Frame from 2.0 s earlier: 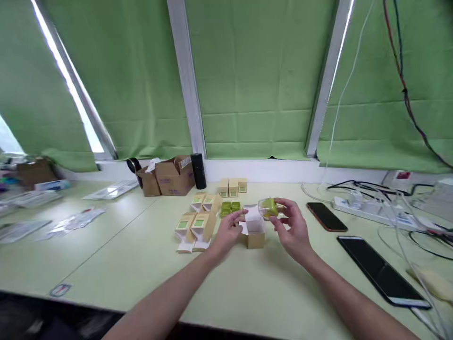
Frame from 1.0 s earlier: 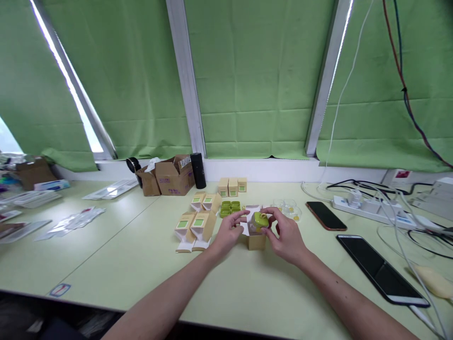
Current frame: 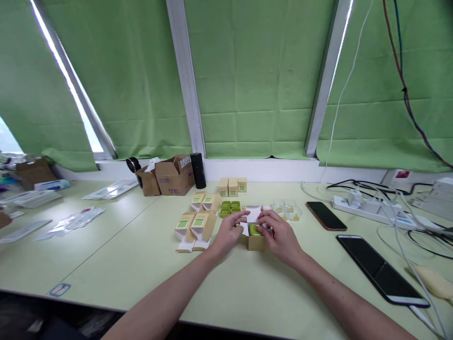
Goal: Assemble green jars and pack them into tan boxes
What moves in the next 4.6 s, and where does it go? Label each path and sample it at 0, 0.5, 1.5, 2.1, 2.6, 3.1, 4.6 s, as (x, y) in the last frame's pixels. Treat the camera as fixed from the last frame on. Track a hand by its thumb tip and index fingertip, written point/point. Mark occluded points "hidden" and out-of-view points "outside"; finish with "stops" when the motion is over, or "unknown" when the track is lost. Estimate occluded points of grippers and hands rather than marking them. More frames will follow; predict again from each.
left hand: (243, 231)/(251, 213) (244, 231)/(251, 213) (240, 220)/(247, 212) (245, 223)/(246, 213) (251, 225)/(247, 215) stops
right hand: (260, 226)/(258, 229) (259, 226)/(256, 230) (268, 219)/(264, 218) (266, 224)/(263, 218) (265, 225)/(263, 217) (264, 226)/(261, 216) (256, 227)/(258, 215)

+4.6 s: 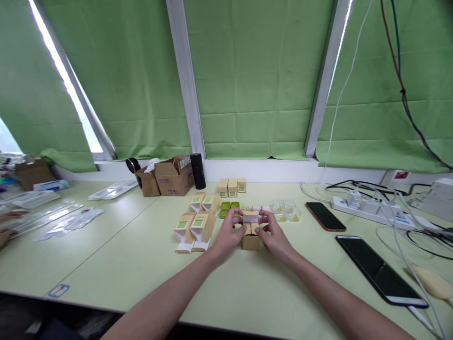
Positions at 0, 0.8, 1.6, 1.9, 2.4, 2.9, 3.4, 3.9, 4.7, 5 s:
left hand: (250, 226)/(243, 217) (249, 226)/(245, 225) (251, 223)/(249, 222) (250, 226)/(249, 222) (251, 225)/(249, 222) (253, 233)/(252, 222) (252, 229)/(252, 222) (250, 231)/(252, 221) (245, 219)/(247, 215) (241, 217)/(243, 214)
right hand: (255, 227)/(258, 216) (258, 230)/(257, 227) (260, 234)/(259, 235) (261, 235)/(259, 236) (262, 234)/(261, 237) (262, 234)/(262, 238) (262, 236)/(262, 241) (262, 238)/(260, 238) (261, 239)/(257, 224) (267, 229)/(261, 218)

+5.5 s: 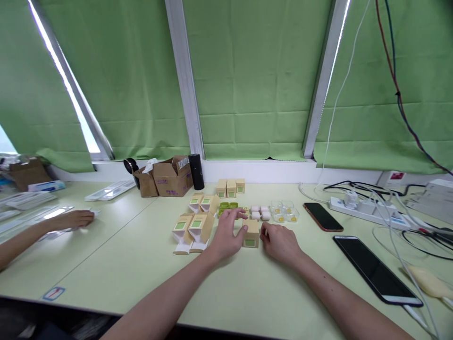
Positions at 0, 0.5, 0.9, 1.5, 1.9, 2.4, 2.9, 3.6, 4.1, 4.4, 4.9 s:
small tan cardboard box: (251, 234) (252, 233) (248, 189) (245, 191) (241, 190) stops
green jar lid: hidden hidden (234, 214) (234, 214) (234, 214) (234, 214) (234, 214) (234, 214) (235, 214) (236, 220) (253, 223)
left hand: (245, 227)/(247, 215) (248, 236)/(257, 219) (244, 191)/(251, 181) (243, 198)/(249, 187) (250, 206)/(250, 196) (250, 204)/(249, 192) (251, 203)/(249, 188) (227, 215)/(229, 220) (232, 222)/(232, 223) (230, 223)/(233, 226) (244, 235)/(248, 236)
right hand: (267, 237)/(265, 237) (265, 237)/(264, 236) (264, 236)/(264, 236) (264, 237)/(264, 236) (264, 237)/(264, 237) (264, 237)/(264, 237) (264, 237)/(264, 237) (264, 237)/(265, 238) (265, 238)/(265, 238) (264, 238)/(263, 238) (260, 230)/(255, 215)

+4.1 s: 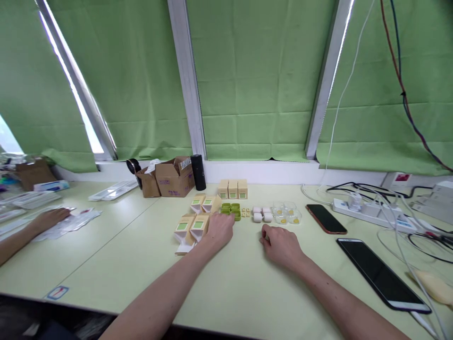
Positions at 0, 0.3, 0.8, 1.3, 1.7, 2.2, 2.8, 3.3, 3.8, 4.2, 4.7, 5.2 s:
green jar lid: (236, 215) (238, 221) (255, 224) (256, 222) (255, 219) (254, 224) (257, 225) (240, 207) (237, 204) (238, 205) (246, 213) (250, 218)
small cream pull loop: hidden hidden hidden hidden hidden hidden hidden hidden hidden (251, 214) (256, 221) (261, 219)
left hand: (233, 223)/(233, 224) (231, 224)/(234, 227) (245, 236)/(250, 238) (248, 230)/(254, 218) (249, 222)/(249, 214) (246, 219)/(248, 229) (250, 230)/(252, 217) (241, 214)/(238, 200) (239, 211)/(235, 196) (241, 213)/(234, 199) (249, 221)/(243, 207) (254, 227)/(248, 211)
right hand: (267, 240)/(266, 240) (266, 240)/(265, 240) (262, 232)/(257, 216) (260, 231)/(261, 214) (260, 231)/(261, 211) (258, 232)/(257, 217) (259, 229)/(257, 220) (262, 225)/(255, 221) (254, 224)/(248, 222) (254, 227)/(250, 229) (258, 221)/(255, 219) (266, 213)/(263, 222)

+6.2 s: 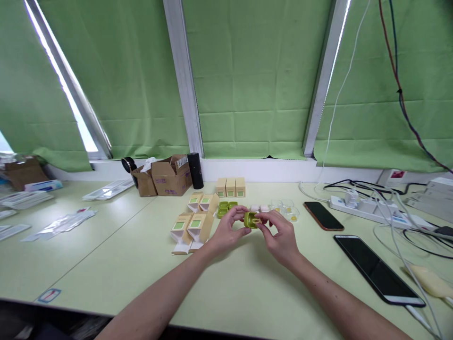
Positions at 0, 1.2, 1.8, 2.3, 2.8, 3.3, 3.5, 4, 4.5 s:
left hand: (253, 230)/(248, 212) (254, 235)/(252, 216) (254, 235)/(251, 216) (250, 229)/(248, 212) (248, 221)/(246, 211) (250, 222)/(248, 227) (249, 222)/(247, 227) (248, 221)/(246, 224) (247, 220)/(244, 224)

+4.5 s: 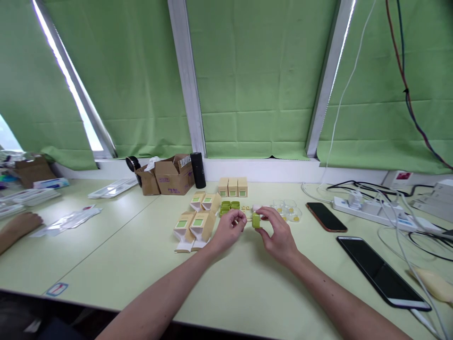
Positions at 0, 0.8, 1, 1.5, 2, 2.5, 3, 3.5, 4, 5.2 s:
green jar lid: (256, 221) (255, 220) (253, 220) (253, 219) (252, 219) (253, 218) (256, 215) (255, 222) (251, 218) (245, 210)
small cream pull loop: (248, 220) hidden hidden hidden hidden hidden (251, 223) hidden hidden (237, 211)
left hand: (249, 219)/(246, 224) (252, 229)/(253, 210) (251, 228)/(254, 211) (251, 226)/(254, 211) (251, 226)/(254, 210) (251, 225)/(254, 210) (245, 224)/(251, 208) (249, 228)/(257, 213) (253, 226)/(252, 210) (248, 221)/(243, 204)
right hand: (261, 226)/(255, 213) (259, 227)/(253, 217) (259, 227)/(253, 221) (259, 226)/(250, 219) (259, 226)/(251, 221) (259, 226)/(249, 223) (260, 219)/(257, 215) (260, 215)/(258, 226) (266, 210)/(263, 221) (268, 209)/(268, 208)

